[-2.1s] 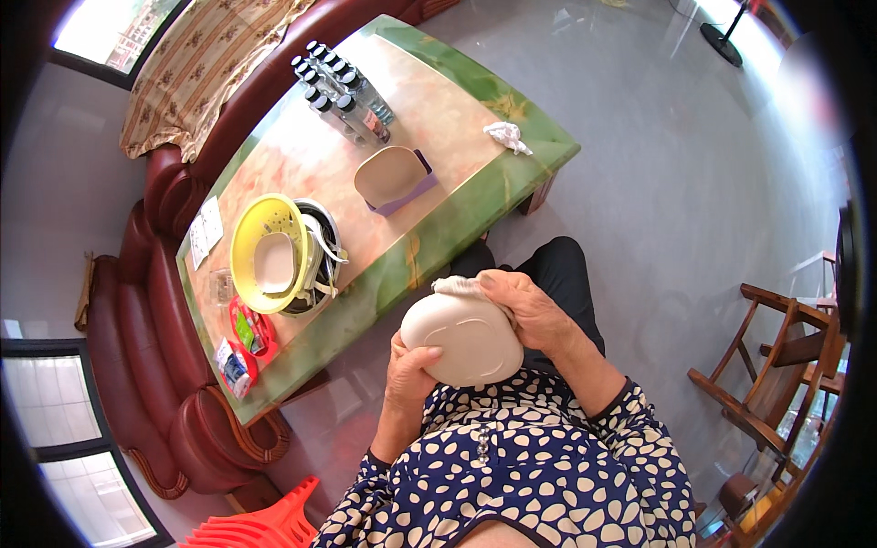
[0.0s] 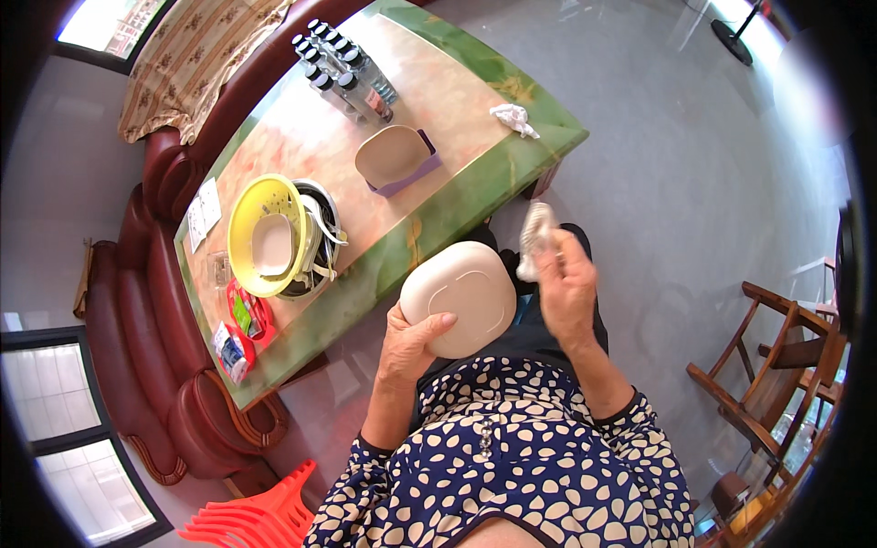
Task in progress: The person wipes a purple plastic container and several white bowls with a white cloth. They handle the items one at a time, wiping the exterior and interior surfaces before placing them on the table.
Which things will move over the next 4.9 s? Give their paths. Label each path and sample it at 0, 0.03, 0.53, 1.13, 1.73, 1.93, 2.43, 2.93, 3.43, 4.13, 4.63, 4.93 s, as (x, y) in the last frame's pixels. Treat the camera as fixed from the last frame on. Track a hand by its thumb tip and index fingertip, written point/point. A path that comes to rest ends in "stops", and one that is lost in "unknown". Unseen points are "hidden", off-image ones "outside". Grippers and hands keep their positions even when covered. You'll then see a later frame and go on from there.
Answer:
cream square plastic dish: (459, 299) (460, 297) (449, 298) (451, 300) (440, 279) (436, 279) (435, 263) (462, 279) (455, 275) (441, 292) (459, 301) (461, 299)
white cloth: (536, 237) (519, 240) (475, 255) (529, 262) (497, 282) (479, 257) (451, 273) (523, 235) (508, 278) (523, 326) (508, 265) (463, 285)
left hand: (456, 318)/(449, 280) (457, 316)/(450, 280) (460, 321)/(445, 285) (455, 322)/(442, 277) (421, 292)/(420, 268) (424, 295)/(415, 265) (406, 283)/(421, 254) (436, 293)/(435, 264) (419, 283)/(438, 261) (414, 295)/(418, 278) (466, 314)/(455, 287) (480, 328)/(478, 306)
right hand: (536, 250)/(530, 238) (532, 256)/(525, 236) (485, 269)/(485, 230) (478, 269)/(469, 231) (461, 330)/(447, 300) (485, 296)/(476, 261) (466, 301)/(465, 260) (535, 232)/(530, 206) (468, 326)/(452, 287) (525, 359)/(533, 305) (520, 295)/(522, 260) (459, 323)/(453, 269)

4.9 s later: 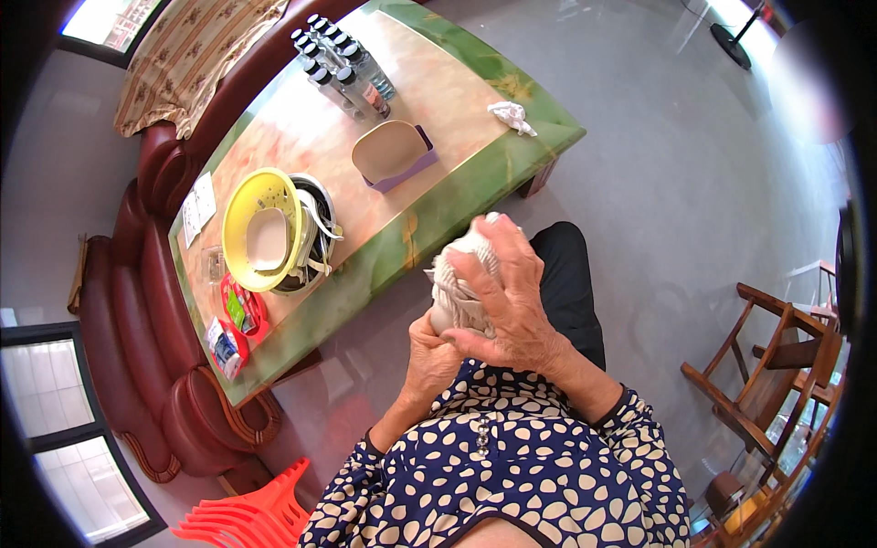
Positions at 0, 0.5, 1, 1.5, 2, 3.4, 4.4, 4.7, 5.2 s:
cream square plastic dish: (459, 293) (462, 291) (467, 294) (460, 322) (460, 269) (462, 287) (468, 266) (460, 244) (439, 254)
white cloth: (462, 278) (525, 237) (497, 245) (472, 288) (483, 300) (468, 224) (478, 231) (436, 280) (437, 230)
left hand: (478, 323)/(476, 301) (471, 315)/(464, 293) (484, 325)/(478, 304) (475, 343)/(476, 327) (390, 283)/(420, 243) (450, 313)/(433, 245) (454, 282)/(435, 237) (412, 259)/(421, 228) (411, 254)/(412, 224)
right hand: (457, 317)/(452, 262) (539, 233)/(536, 212) (505, 258)/(504, 235) (484, 315)/(471, 282) (483, 314)/(487, 302) (473, 247)/(466, 216) (482, 250)/(469, 224) (448, 297)/(423, 282) (443, 245)/(427, 225)

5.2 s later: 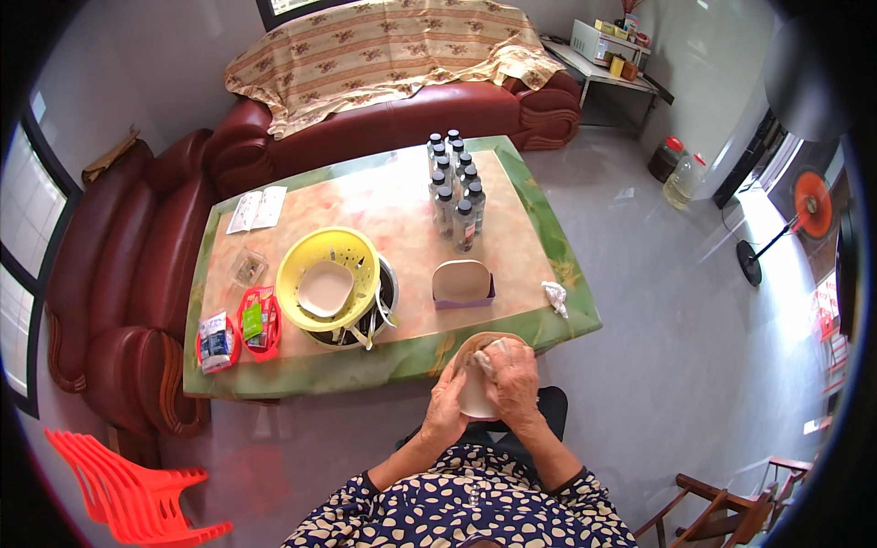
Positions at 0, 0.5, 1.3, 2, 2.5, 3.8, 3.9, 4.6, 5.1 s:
cream square plastic dish: (480, 377) (453, 362) (481, 377) (491, 379) (473, 381) (450, 376) (458, 386) (469, 273) (469, 275)
white cloth: (488, 360) (497, 359) (470, 400) (462, 384) (505, 363) (465, 394) (488, 373) (509, 398) (511, 404)
left hand: (462, 368)/(467, 347) (439, 363)/(431, 337) (459, 373)/(452, 346) (449, 372)/(455, 350) (459, 379)/(452, 347) (435, 373)/(433, 349) (437, 373)/(437, 351) (445, 277)/(454, 263) (455, 280)/(468, 268)
right hand: (486, 372)/(484, 354) (505, 377)/(500, 355) (470, 411)/(470, 398) (459, 401)/(457, 382) (503, 381)/(507, 359) (471, 404)/(466, 395) (492, 382)/(492, 373) (510, 410)/(512, 395) (512, 414)/(513, 402)

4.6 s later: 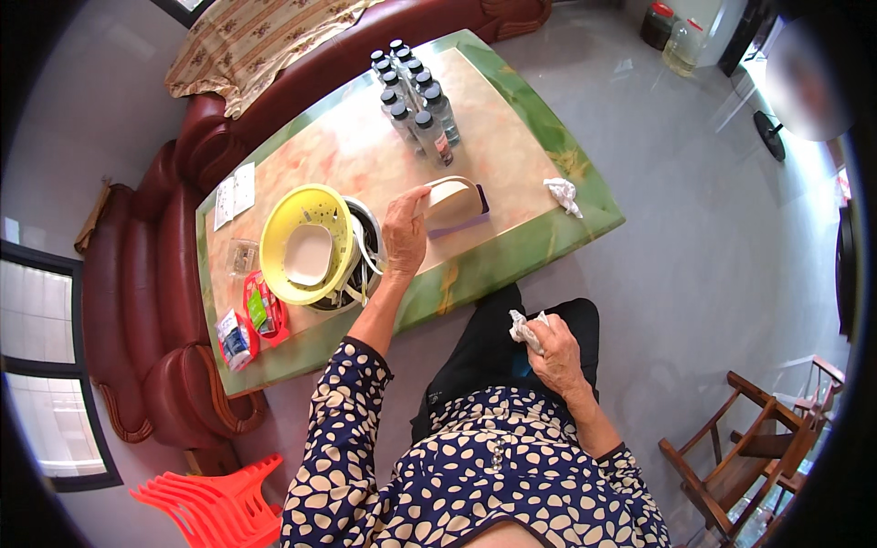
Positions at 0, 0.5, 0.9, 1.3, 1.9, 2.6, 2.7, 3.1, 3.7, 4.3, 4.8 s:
white cloth: (526, 330) (530, 336) (531, 338) (526, 343) (519, 347) (521, 349) (521, 345) (472, 306) (471, 339) (465, 351) (518, 298)
cream square plastic dish: (307, 253) (307, 253) (307, 253) (307, 253) (311, 252) (280, 247) (293, 245) (456, 303) (475, 302) (476, 312) (487, 339)
left hand: (419, 208)/(424, 190) (439, 204)/(448, 188) (431, 213)/(421, 185) (347, 242)/(329, 229) (334, 258)/(337, 260) (282, 256)/(283, 259) (283, 261)/(288, 266) (427, 312)/(432, 309) (486, 353)/(478, 315) (500, 366)/(495, 336) (502, 365)/(508, 316)
right hand: (531, 344)/(528, 328) (534, 347)/(532, 333) (534, 349)/(532, 334) (531, 352)/(527, 339) (522, 357)/(519, 344) (526, 360)/(522, 346) (526, 355)/(521, 341) (477, 323)/(476, 303) (468, 358)/(459, 339) (466, 368)/(456, 344) (521, 297)/(510, 280)

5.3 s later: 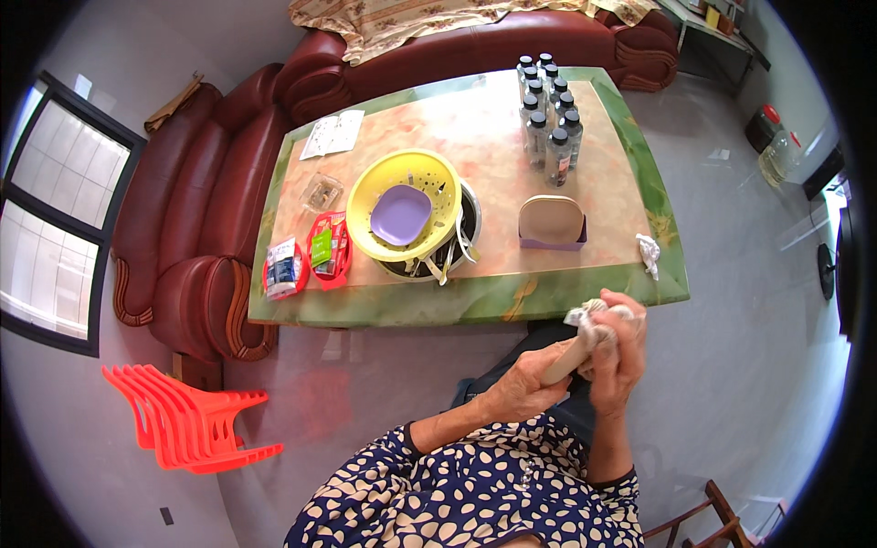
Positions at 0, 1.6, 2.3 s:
white cloth: (598, 326) (563, 341) (544, 356)
cream square plastic dish: (569, 358) hidden (580, 329)
left hand: (572, 384)/(590, 352) (557, 373)/(563, 349) (554, 380)/(564, 345)
right hand: (596, 339)/(597, 314) (560, 355)/(561, 334) (540, 370)/(545, 355)

